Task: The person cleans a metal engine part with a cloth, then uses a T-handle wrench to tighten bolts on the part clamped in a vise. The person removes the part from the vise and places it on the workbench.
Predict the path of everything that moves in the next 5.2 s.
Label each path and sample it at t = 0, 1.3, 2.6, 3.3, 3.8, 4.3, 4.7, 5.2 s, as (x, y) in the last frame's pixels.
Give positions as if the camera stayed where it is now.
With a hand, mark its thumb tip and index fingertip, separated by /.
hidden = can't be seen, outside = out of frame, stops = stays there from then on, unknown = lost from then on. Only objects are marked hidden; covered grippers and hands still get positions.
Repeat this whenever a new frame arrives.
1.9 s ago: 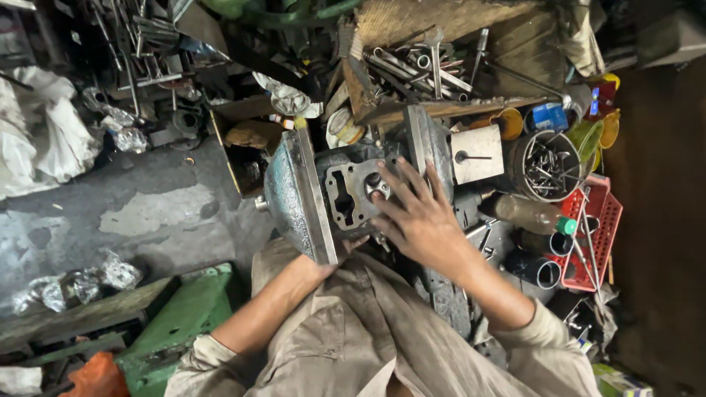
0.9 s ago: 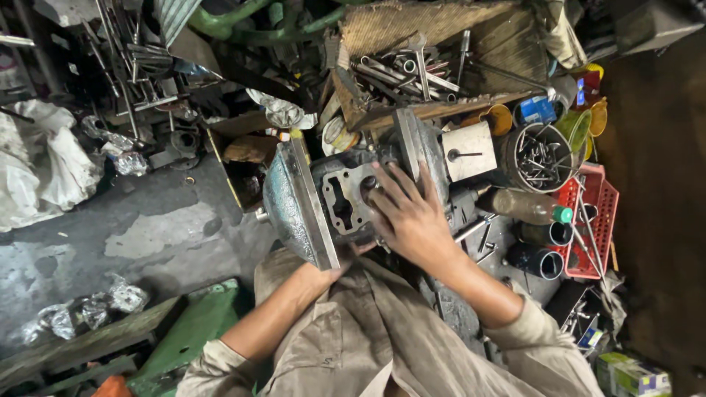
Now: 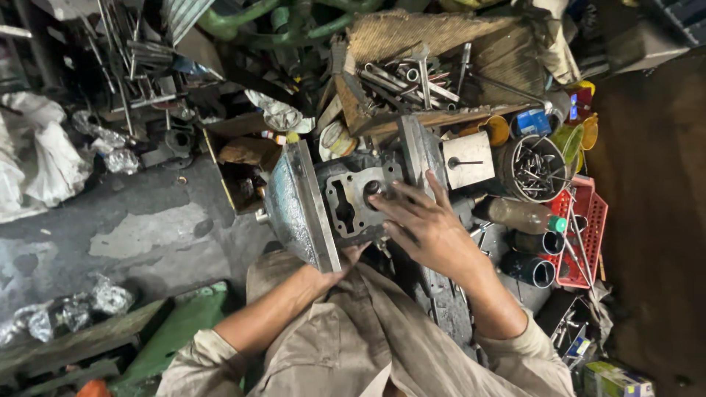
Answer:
grey metal engine cylinder head: (360, 200) (360, 204) (354, 197) (363, 192) (357, 182) (368, 184) stops
small steel engine valve: (376, 202) (376, 207) hidden hidden hidden hidden hidden (570, 148)
left hand: (356, 229)/(363, 211) (348, 226)/(359, 219) (335, 214)/(356, 203) (333, 202)/(359, 195) (332, 197)/(352, 192) (346, 212)/(355, 198) (336, 215)/(352, 207) (315, 212)/(330, 204)
right hand: (387, 228)/(374, 196) (391, 240)/(365, 210) (362, 235)/(354, 192) (376, 228)/(371, 182) (375, 208)/(368, 180) (383, 205)/(363, 182) (508, 75)/(511, 61) (545, 142)/(544, 135)

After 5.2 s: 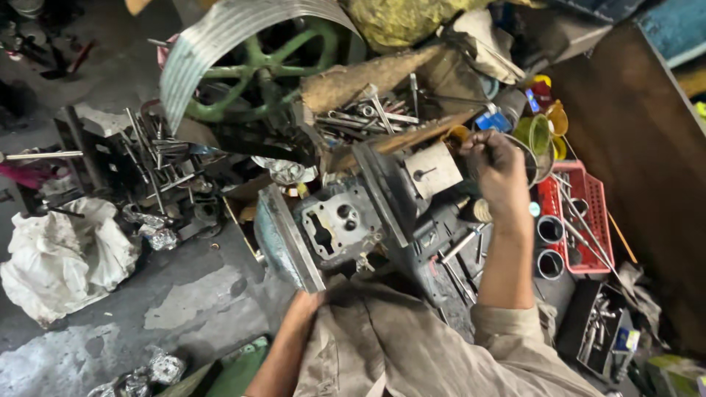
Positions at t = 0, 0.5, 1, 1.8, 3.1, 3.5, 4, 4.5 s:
grey metal engine cylinder head: (339, 224) (339, 224) (339, 224) (339, 208) (407, 365) (398, 352) (379, 268) (370, 243)
small steel engine valve: (472, 147) (445, 150) (452, 156) stops
steel vise handle rod: hidden (305, 270) (306, 257) (269, 271) hidden hidden hidden hidden
left hand: (313, 258)/(327, 247) (324, 281)/(316, 270) (316, 289)/(303, 276) (302, 334)/(316, 331) (328, 298)/(344, 308) (364, 329)/(370, 315) (360, 295)/(344, 263) (350, 270)/(336, 247)
right hand: (469, 146)/(464, 141) (457, 155)/(458, 138) (396, 266)/(393, 253) (362, 232)/(362, 219) (449, 388)/(425, 337) (426, 314)/(422, 294) (424, 265)/(401, 256) (408, 224)/(391, 219)

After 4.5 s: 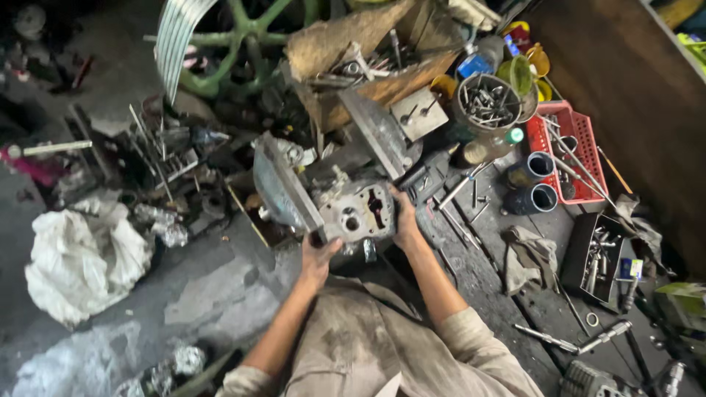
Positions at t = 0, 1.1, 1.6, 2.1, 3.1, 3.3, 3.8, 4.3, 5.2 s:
grey metal engine cylinder head: (357, 214) (332, 165) (334, 162) (334, 174) stops
dirty grey cloth rag: (529, 259) (529, 259) (529, 259) (529, 259) (529, 259) (510, 252) (606, 316) (574, 305) (429, 367)
steel T-handle wrench with blue ring: (456, 190) (456, 190) (456, 190) (456, 190) (456, 190) (456, 190) (453, 184) (471, 288) (421, 359)
steel vise handle rod: hidden hidden (274, 231) (279, 243) hidden hidden (317, 249) stops
left hand: (339, 240)/(326, 221) (318, 254)/(328, 252) (279, 219)/(296, 215) (313, 275)/(313, 279) (351, 274)/(352, 272) (396, 271)/(399, 270) (438, 196)/(436, 192) (444, 283)/(457, 277) (412, 361)/(413, 346)
right hand: (392, 193)/(377, 189) (344, 188)/(363, 179) (347, 190)/(363, 185) (346, 198)/(362, 187) (471, 243)/(491, 233) (503, 268)/(518, 261) (616, 329)/(610, 311) (563, 322)/(589, 300) (410, 363)/(408, 354)

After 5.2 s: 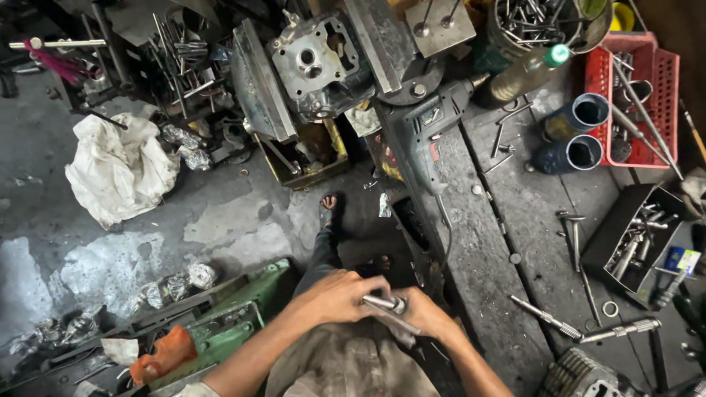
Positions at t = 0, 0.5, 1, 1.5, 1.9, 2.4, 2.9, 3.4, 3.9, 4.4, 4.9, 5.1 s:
dirty grey cloth rag: (399, 323) (399, 308) (534, 222) stops
steel T-handle wrench with blue ring: (378, 302) (379, 284) (318, 219) (252, 169) (235, 145) (293, 84) (419, 77) (352, 59) (341, 62) (313, 78) (310, 59) (320, 54)
left hand: (376, 308)/(383, 294) (369, 286)/(373, 281) (319, 204)/(319, 225) (257, 165)/(267, 187) (248, 154)/(260, 171) (306, 149)/(321, 128) (381, 176)/(391, 145) (336, 181)/(341, 165) (270, 100)/(264, 86) (290, 75)/(288, 70) (288, 61)/(282, 52) (277, 41)/(275, 36)
right hand: (379, 314)/(381, 306) (392, 295)/(391, 289) (450, 222)/(453, 204) (323, 223)/(333, 207) (305, 195)/(312, 191) (311, 178)/(332, 109) (409, 105)/(420, 74) (363, 75)/(358, 62) (380, 84)/(352, 73) (361, 125)/(347, 114) (342, 101)/(345, 110) (394, 83)/(396, 87)

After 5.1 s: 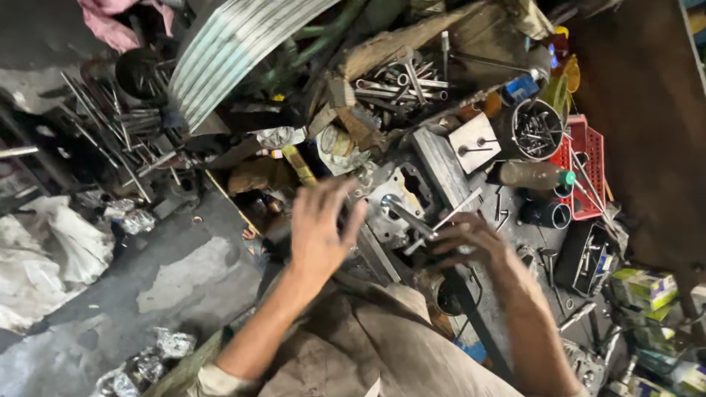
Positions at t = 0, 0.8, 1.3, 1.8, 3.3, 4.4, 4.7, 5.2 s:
steel T-handle wrench with blue ring: (414, 221) (421, 227) (408, 221) (389, 212) (404, 251) (394, 231) (406, 229) (382, 210)
left hand: (371, 209)/(358, 194) (395, 244)/(389, 232) (456, 196)/(429, 183) (356, 271)/(353, 244) (394, 246)/(404, 200) (364, 286)/(349, 244) (458, 210)/(459, 165) (397, 223)/(365, 227)
right hand: (459, 224)/(448, 212) (428, 263)/(431, 254) (441, 237)/(431, 228) (399, 244)/(405, 231) (403, 276)/(405, 260) (406, 264)/(405, 233) (405, 251)/(403, 242) (447, 223)/(441, 200)

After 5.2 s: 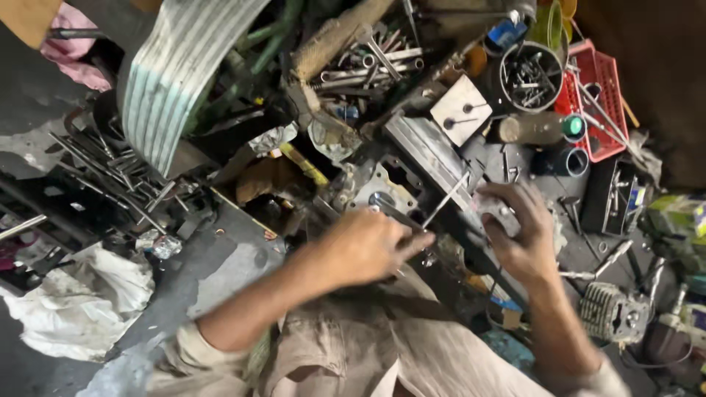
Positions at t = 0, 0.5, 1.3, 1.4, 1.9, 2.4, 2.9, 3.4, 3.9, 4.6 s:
steel T-handle wrench with blue ring: (404, 219) (403, 235) (407, 233) (396, 245) (419, 255) (430, 246) (401, 240) (398, 238) (396, 237) (424, 244)
left hand: (422, 234)/(389, 239) (382, 297)/(365, 263) (427, 243)/(399, 246) (400, 283)/(387, 283) (389, 291)/(377, 265) (505, 199)/(514, 176) (378, 305)/(370, 288) (433, 252)/(444, 212) (421, 220)/(393, 208) (390, 293)/(363, 242)
right hand: (478, 227)/(467, 203) (421, 278)/(429, 265) (479, 235)/(481, 201) (449, 261)/(435, 219) (430, 293)/(432, 273) (459, 248)/(440, 240) (435, 266)/(410, 226) (416, 270)/(420, 269) (453, 243)/(439, 228) (439, 284)/(448, 275)

